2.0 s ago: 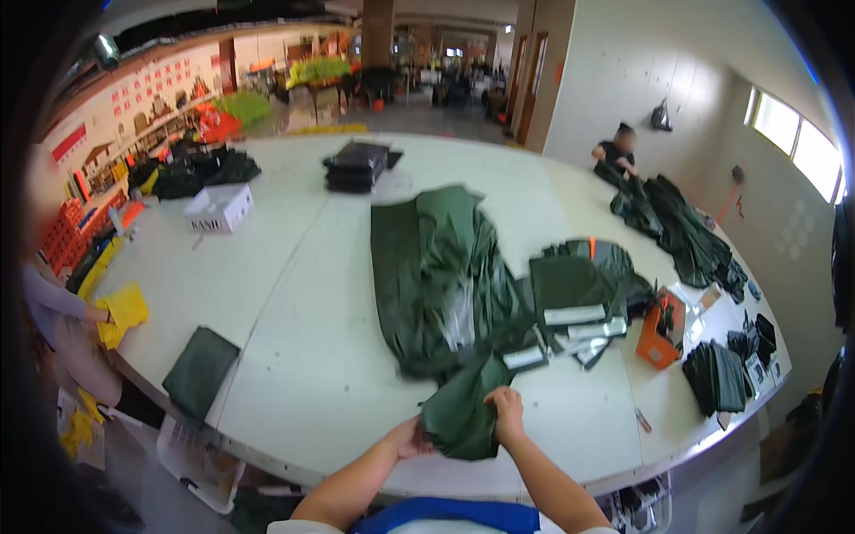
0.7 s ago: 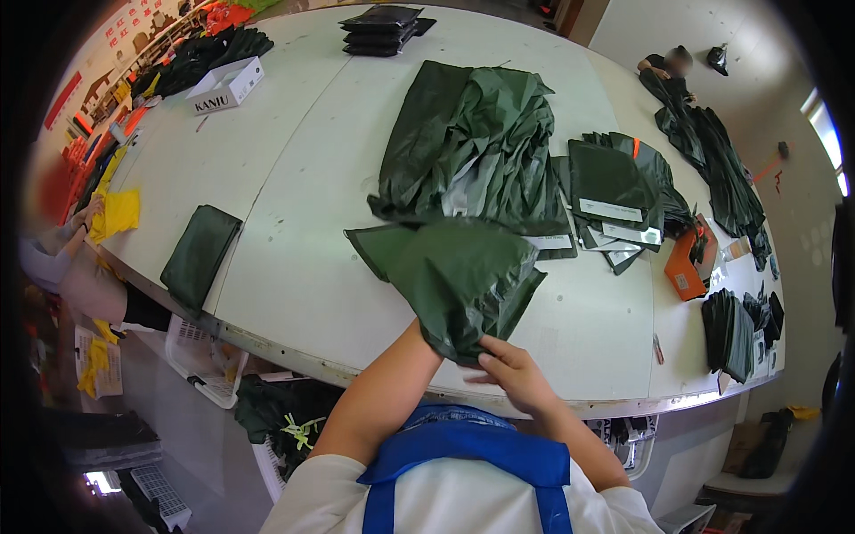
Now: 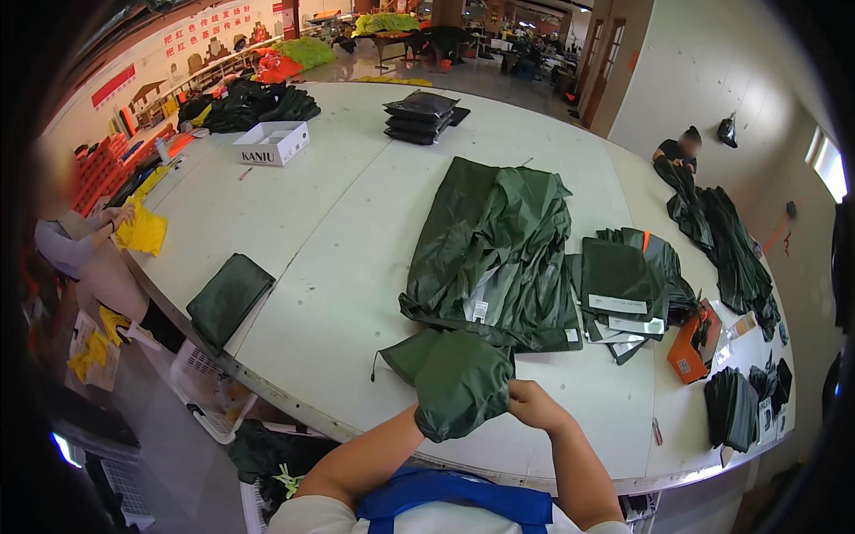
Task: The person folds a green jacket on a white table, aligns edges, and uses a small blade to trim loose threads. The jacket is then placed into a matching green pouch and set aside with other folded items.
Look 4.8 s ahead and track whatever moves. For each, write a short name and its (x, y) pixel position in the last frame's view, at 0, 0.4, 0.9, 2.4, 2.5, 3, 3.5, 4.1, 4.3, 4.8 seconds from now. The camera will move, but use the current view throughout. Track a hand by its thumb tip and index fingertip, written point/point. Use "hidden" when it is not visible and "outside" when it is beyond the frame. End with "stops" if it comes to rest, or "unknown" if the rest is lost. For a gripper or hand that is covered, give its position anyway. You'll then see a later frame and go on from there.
green jacket: (488, 274) (494, 273) (477, 311) (491, 322) (489, 324) (493, 322) (489, 326) (493, 325) stops
left hand: (494, 393)/(500, 372) (495, 383)/(496, 365) (446, 475)/(451, 451) (419, 433)/(412, 409) (430, 440)/(422, 429) (417, 429)/(405, 427) (396, 436)/(371, 416) (475, 458)/(483, 426) (508, 449)/(513, 422) (487, 452)/(502, 411)
right hand: (502, 399)/(495, 389) (499, 401)/(508, 378) (530, 455)/(531, 435) (477, 492)/(473, 468) (485, 493)/(482, 471) (483, 479)/(485, 472) (464, 468)/(464, 445) (488, 376)/(486, 370) (494, 356)/(489, 339) (537, 434)/(542, 422)

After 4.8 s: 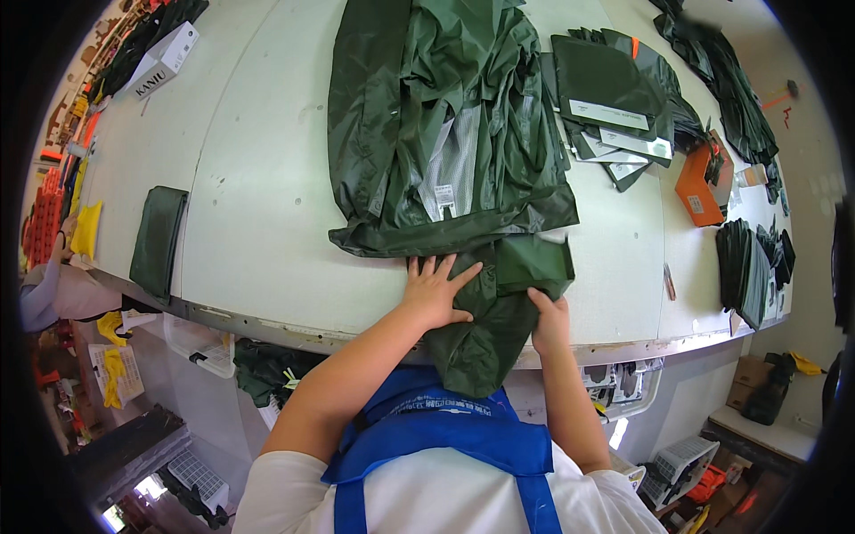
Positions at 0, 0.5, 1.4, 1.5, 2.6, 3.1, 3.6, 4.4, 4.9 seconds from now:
green jacket: (448, 147) (442, 137) (439, 123) (437, 122) (434, 106) (435, 106) (437, 103) (423, 145) (426, 156)
left hand: (468, 318)/(478, 262) (409, 246)/(399, 194) (442, 285)/(441, 264) (460, 324)/(464, 298) (448, 292)/(446, 282) (440, 275)/(439, 260) (428, 250)/(425, 238) (404, 290)/(403, 274) (462, 297)/(468, 282)
right hand: (526, 292)/(532, 273) (478, 326)/(455, 284) (487, 283)/(499, 260) (484, 286)/(499, 255) (462, 263)/(475, 237) (458, 263)/(461, 247) (462, 240)/(470, 230) (457, 277)/(461, 269) (507, 287)/(500, 253)

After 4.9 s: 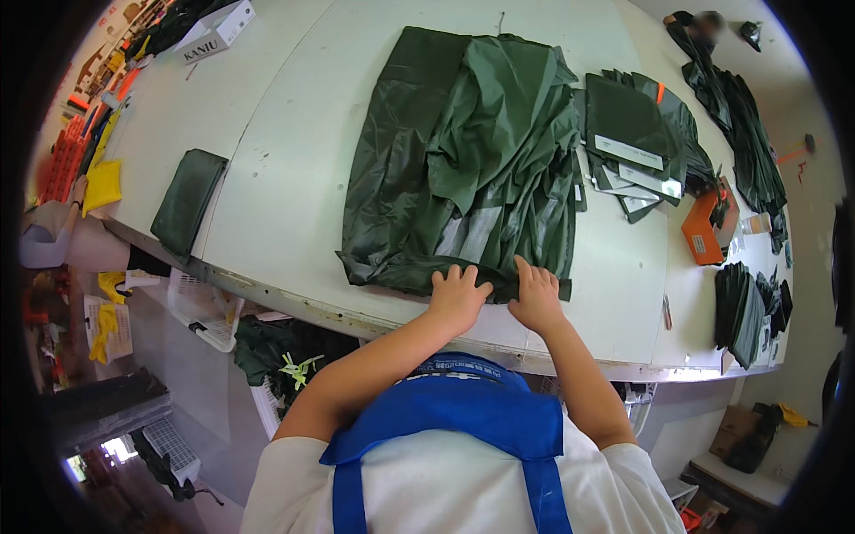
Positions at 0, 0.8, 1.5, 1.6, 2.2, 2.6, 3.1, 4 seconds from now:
green jacket: (464, 167) (462, 171) (469, 173) (473, 177) (513, 200) (480, 217) (458, 231) (446, 241)
left hand: (478, 299)/(486, 286) (481, 297)/(476, 293) (401, 279)/(395, 281) (402, 301)/(396, 302) (466, 236)/(440, 209) (364, 228)/(368, 210) (322, 283)/(335, 242) (425, 211)/(378, 165)
right hand: (520, 295)/(518, 263) (508, 307)/(515, 302) (523, 308)/(527, 306) (531, 317)/(535, 310) (499, 257)/(491, 236) (507, 284)/(498, 270) (613, 201)/(616, 196) (503, 341)/(501, 332)

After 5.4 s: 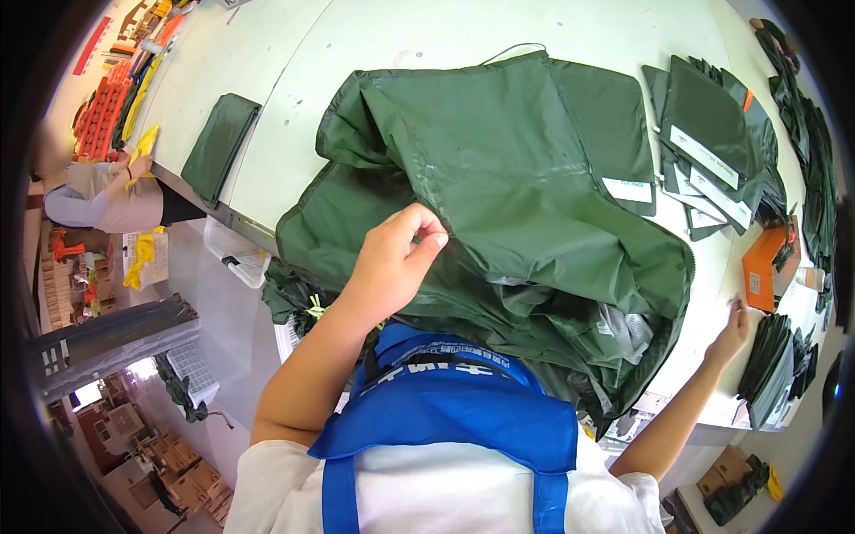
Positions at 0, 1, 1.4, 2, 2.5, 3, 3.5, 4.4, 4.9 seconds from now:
green jacket: (488, 227) (460, 215) (458, 213) (458, 213) (465, 209) (433, 149) (388, 78) (414, 234) (280, 256)
small metal thread snips: hidden (472, 293) (468, 300) (620, 149) (583, 146) (763, 197) hidden hidden hidden
left hand: (442, 240)/(437, 240) (425, 264)/(419, 264) (373, 253)/(367, 254) (300, 414)/(299, 406) (347, 104)/(326, 82) (381, 89)/(397, 65) (364, 54)/(358, 57) (352, 119)/(375, 120) (398, 36)/(419, 38)
right hand: (733, 308)/(733, 299) (462, 266)/(437, 280) (464, 289)/(447, 293) (609, 151)/(606, 157) (572, 159)/(593, 147) (764, 122)/(764, 117) unknown

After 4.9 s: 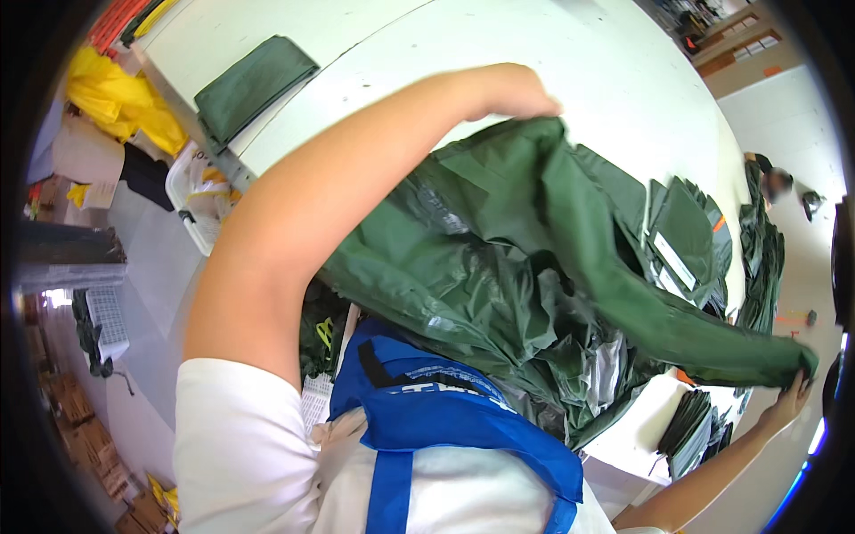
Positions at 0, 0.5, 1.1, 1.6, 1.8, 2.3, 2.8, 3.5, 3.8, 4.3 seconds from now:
green jacket: (521, 280) (489, 266) (456, 270) (445, 256) (439, 257) (441, 258) (453, 266) (487, 263) (497, 260) (508, 260)
small metal thread snips: hidden hidden (502, 202) (471, 242) (470, 234) (492, 226) (421, 322) (454, 287) (469, 287) (453, 288)
left hand: (567, 112)/(564, 115) (437, 283)/(443, 242) (447, 305)/(438, 286) (342, 291)/(331, 280) (349, 300)/(347, 290) (339, 289)/(343, 285) (329, 299)/(323, 298) (396, 325)/(395, 322) (417, 332)/(411, 328) (411, 313)/(385, 274)
right hand: (796, 367)/(802, 360) (492, 353)/(473, 319) (479, 250)/(476, 238) (448, 281)/(449, 271) (444, 269)/(447, 260) (460, 260)/(464, 256) (407, 342)/(405, 329) (422, 325)/(432, 301) (429, 317)/(441, 301) (445, 331)/(451, 315)

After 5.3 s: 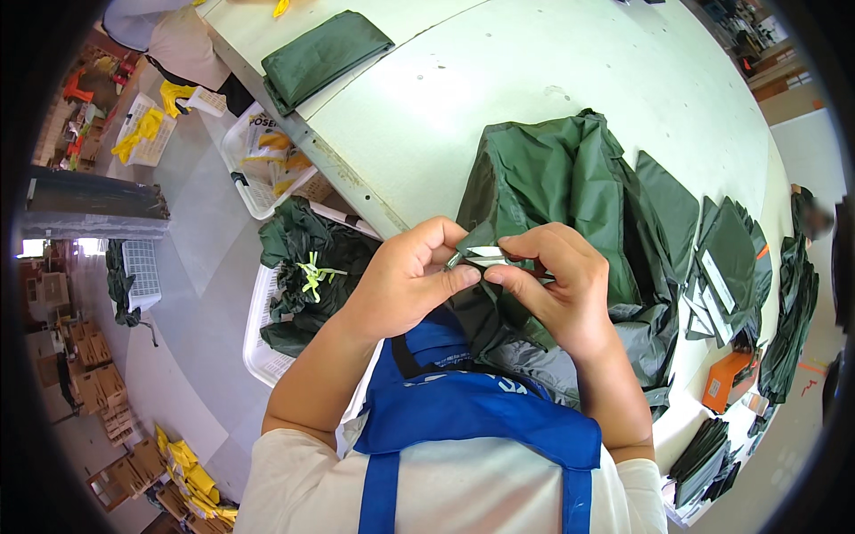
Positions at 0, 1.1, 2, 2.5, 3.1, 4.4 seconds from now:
green jacket: (568, 240) (598, 264) (596, 259) (586, 263) (585, 261) (595, 256)
small metal thread snips: (492, 256) hidden (633, 289) (599, 317) (570, 316) (600, 329)
left hand: (477, 273)/(475, 254) (443, 158)/(447, 153) (435, 256)/(451, 255) (453, 294)/(459, 299) (454, 310)/(460, 313) (569, 318)/(568, 306)
right hand: (492, 279)/(513, 254) (684, 321)/(690, 321) (630, 302)/(625, 285) (588, 325)/(609, 321) (564, 320)/(579, 323) (576, 318)/(577, 331)

